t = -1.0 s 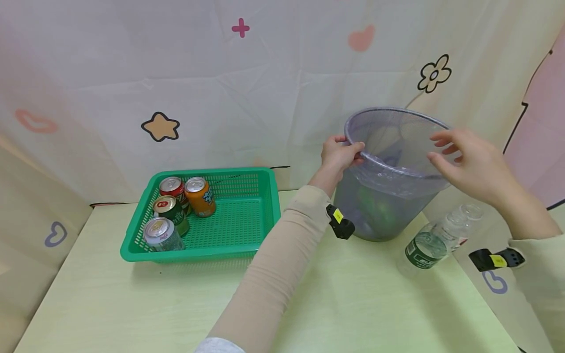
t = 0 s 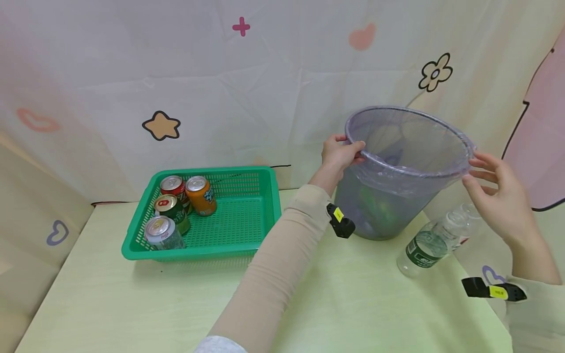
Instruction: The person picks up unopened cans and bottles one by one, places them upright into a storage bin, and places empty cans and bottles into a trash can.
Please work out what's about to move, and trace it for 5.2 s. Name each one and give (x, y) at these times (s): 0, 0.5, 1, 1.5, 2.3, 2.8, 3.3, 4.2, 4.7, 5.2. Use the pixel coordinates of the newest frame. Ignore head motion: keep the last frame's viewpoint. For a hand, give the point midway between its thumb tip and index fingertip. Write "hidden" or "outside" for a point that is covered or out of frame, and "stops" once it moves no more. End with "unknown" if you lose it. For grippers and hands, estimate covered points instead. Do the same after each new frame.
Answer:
right hand: (457, 165) (464, 186) (475, 205) (472, 221) (447, 226) (439, 226) (430, 226) (428, 227) stops

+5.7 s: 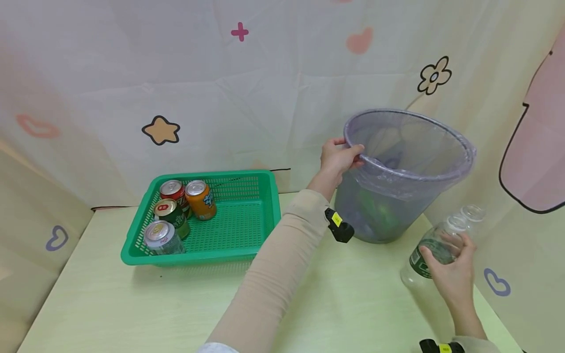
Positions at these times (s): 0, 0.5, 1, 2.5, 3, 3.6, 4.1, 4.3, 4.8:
clear plastic bottle with green label: (432, 256) (440, 255) (449, 246) (464, 224) (474, 215) (485, 204) (491, 190) (492, 185) (491, 176)
right hand: (429, 235) (436, 234) (446, 223) (463, 199) (470, 192) (482, 179) (488, 164) (487, 160) (483, 146)

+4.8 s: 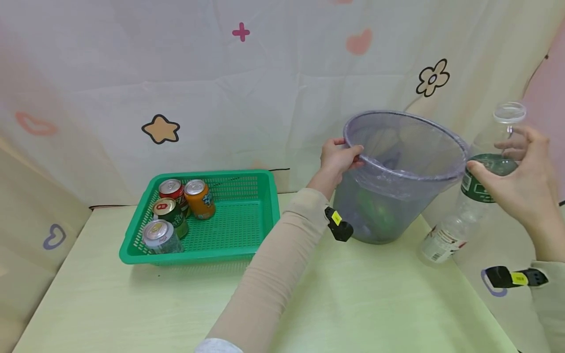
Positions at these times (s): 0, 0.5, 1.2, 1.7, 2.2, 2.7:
clear plastic bottle with green label: (488, 177) (493, 168) (490, 151) (487, 137) (480, 130) (472, 124)
right hand: (480, 148) (478, 138) (472, 122) (466, 111) (458, 107) (449, 102)

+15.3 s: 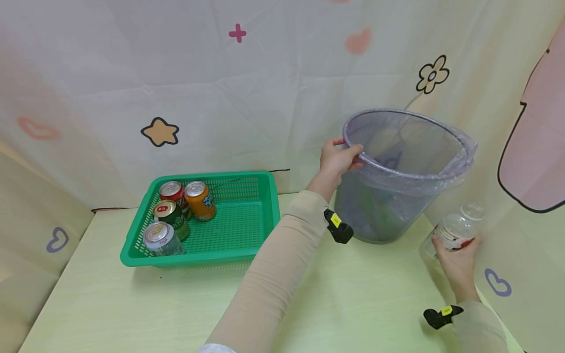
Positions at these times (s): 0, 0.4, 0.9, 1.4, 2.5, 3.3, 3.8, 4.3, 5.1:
clear plastic bottle with white and red label: (454, 233) (453, 233) (456, 234) (458, 234) (474, 218) (488, 199) (495, 187) (500, 178) (505, 157)
right hand: (442, 228) (441, 226) (443, 227) (444, 228) (458, 214) (473, 197) (480, 186) (484, 178) (489, 156)

